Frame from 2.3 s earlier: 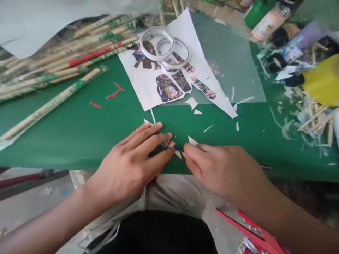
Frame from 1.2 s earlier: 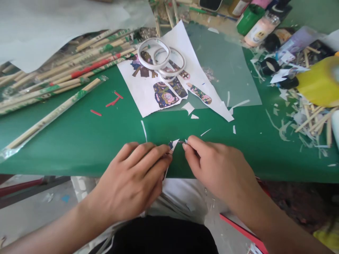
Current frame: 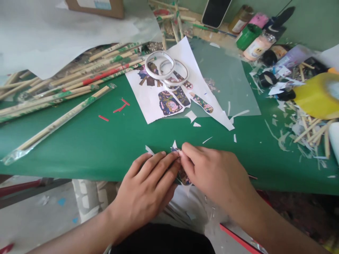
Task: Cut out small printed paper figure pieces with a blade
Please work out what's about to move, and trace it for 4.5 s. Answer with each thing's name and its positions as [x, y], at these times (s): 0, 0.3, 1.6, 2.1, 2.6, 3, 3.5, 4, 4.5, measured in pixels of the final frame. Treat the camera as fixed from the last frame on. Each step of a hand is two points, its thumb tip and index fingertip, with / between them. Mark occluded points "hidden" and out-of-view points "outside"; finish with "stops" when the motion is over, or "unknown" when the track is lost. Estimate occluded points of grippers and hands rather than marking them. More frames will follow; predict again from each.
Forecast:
slim craft knife: [180, 150] [180, 151] [181, 151] [191, 142] [185, 152] [179, 156] [178, 157] [179, 156] [182, 153]
small printed paper figure piece: [183, 173] [182, 173] [186, 172] [176, 167] [169, 152] [163, 153] [163, 154] [163, 155] [168, 152]
long tapered white paper offcut: [149, 150] [150, 150] [151, 149] [149, 136] [146, 122] [178, 135] [177, 136] [178, 136] [144, 135]
left hand: [175, 179]/[181, 163] [175, 180]/[180, 162] [173, 175]/[182, 164] [172, 169]/[180, 165] [162, 162]/[172, 157] [158, 168]/[172, 157] [158, 166]/[172, 156] [159, 166]/[171, 157] [166, 169]/[174, 155]
right hand: [184, 152]/[192, 164] [185, 154]/[192, 164] [188, 152]/[194, 160] [195, 144]/[200, 151] [191, 154]/[198, 163] [186, 158]/[190, 169] [185, 159]/[189, 169] [190, 162]/[190, 169] [186, 155]/[193, 166]

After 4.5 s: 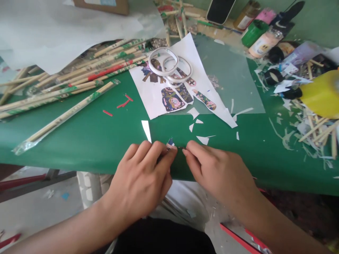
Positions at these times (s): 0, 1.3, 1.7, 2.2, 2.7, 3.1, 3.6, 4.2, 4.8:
slim craft knife: [183, 148] [183, 148] [182, 156] [181, 155] [180, 148] [181, 145] [178, 142] [182, 141] [182, 143]
small printed paper figure piece: [170, 147] [169, 154] [168, 159] [168, 159] [167, 161] [167, 160] [167, 160] [165, 159] [164, 155]
long tapered white paper offcut: [146, 130] [166, 129] [166, 130] [165, 130] [164, 132] [163, 132] [163, 132] [165, 133] [157, 130]
left hand: [167, 164]/[175, 150] [161, 166]/[173, 153] [162, 166]/[172, 155] [160, 166]/[171, 156] [158, 168]/[170, 159] [157, 167]/[169, 159] [157, 167]/[170, 159] [155, 167]/[168, 160] [159, 163]/[163, 163]
right hand: [188, 151]/[194, 161] [191, 154]/[193, 163] [188, 156]/[175, 144] [188, 156]/[177, 142] [173, 149]/[174, 144] [173, 148]/[176, 149] [178, 144]/[178, 145] [177, 142]/[178, 143] [176, 144]/[177, 145]

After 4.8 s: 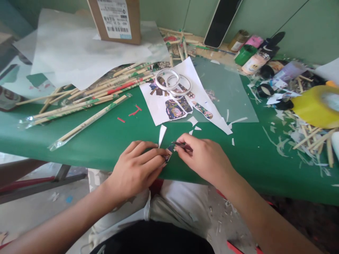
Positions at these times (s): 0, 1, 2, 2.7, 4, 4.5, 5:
slim craft knife: [183, 146] [178, 159] [195, 142] [176, 142] [175, 143] [177, 144] [180, 146]
small printed paper figure piece: [168, 155] [172, 150] [176, 152] [173, 147] [173, 146] [174, 146] [177, 149]
long tapered white paper offcut: [162, 134] [157, 131] [157, 135] hidden hidden hidden [179, 156]
left hand: [164, 162]/[166, 162] [161, 159]/[169, 152] [167, 164]/[179, 155] [171, 167]/[178, 152] stops
right hand: [178, 147]/[179, 148] [184, 158]/[171, 150] [193, 142]/[194, 146] [181, 142]/[186, 150] [181, 146]/[183, 152] [183, 148]/[183, 155] [189, 150]/[186, 156]

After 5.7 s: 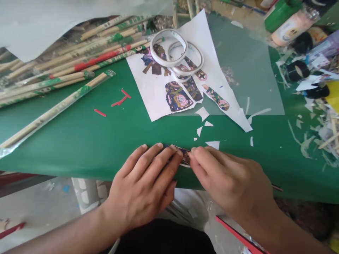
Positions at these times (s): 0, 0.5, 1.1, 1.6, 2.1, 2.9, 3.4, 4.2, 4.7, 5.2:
slim craft knife: [189, 151] [193, 153] [201, 155] [206, 157] [228, 176] [206, 171] [208, 199] hidden hidden hidden
small printed paper figure piece: [183, 155] [185, 156] [186, 156] [187, 156] [187, 156] [187, 157] [189, 185] hidden hidden hidden
long tapered white paper offcut: [185, 164] [187, 165] [171, 161] [171, 162] [175, 165] [182, 170] [176, 233] hidden hidden hidden
left hand: [175, 177]/[182, 155] [174, 177]/[181, 155] [173, 176]/[184, 156] [172, 175]/[185, 156] [177, 178]/[185, 163] [171, 155]/[174, 137] [191, 193]/[175, 170] unknown
right hand: [198, 155]/[198, 167] [203, 158]/[204, 171] [212, 161]/[212, 172] [219, 163]/[220, 177] [211, 176]/[216, 163] [200, 171]/[200, 170] [216, 201]/[203, 193] unknown

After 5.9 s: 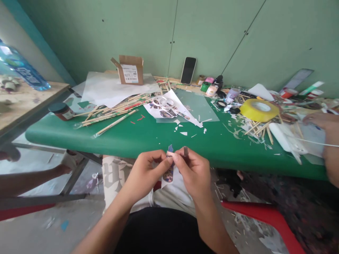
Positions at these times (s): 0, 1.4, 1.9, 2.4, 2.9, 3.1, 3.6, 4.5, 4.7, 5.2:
slim craft knife: [186, 152] [192, 158] [191, 159] [191, 159] [195, 163] [183, 189] [197, 173] [173, 127] [174, 131] [172, 132]
small printed paper figure piece: [169, 160] [175, 157] [174, 158] [175, 158] [167, 159] [156, 149] [166, 151] [169, 134] stops
left hand: [174, 157]/[167, 173] [176, 157]/[171, 167] [175, 158]/[171, 167] [176, 160]/[171, 168] [173, 154]/[167, 165] [160, 144]/[155, 152] [165, 143]/[161, 150] [166, 145]/[172, 138] stops
right hand: [174, 154]/[174, 163] [180, 159]/[177, 167] [180, 159]/[177, 169] [179, 161]/[179, 171] [184, 162]/[188, 176] [175, 189]/[184, 196] [186, 169]/[184, 163] [175, 129]/[177, 131] stops

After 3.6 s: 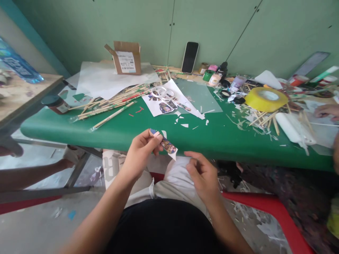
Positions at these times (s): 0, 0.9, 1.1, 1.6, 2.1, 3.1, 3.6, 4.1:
slim craft knife: [197, 166] [172, 119] [173, 123] stops
small printed paper figure piece: [165, 144] [168, 126] stops
left hand: [163, 135]/[159, 143] [165, 137]/[171, 131] stops
right hand: [186, 161]/[184, 156] [175, 121]/[177, 123] [174, 122]/[176, 124] [173, 122]/[177, 126] [173, 122]/[177, 126] [177, 124]/[180, 128] stops

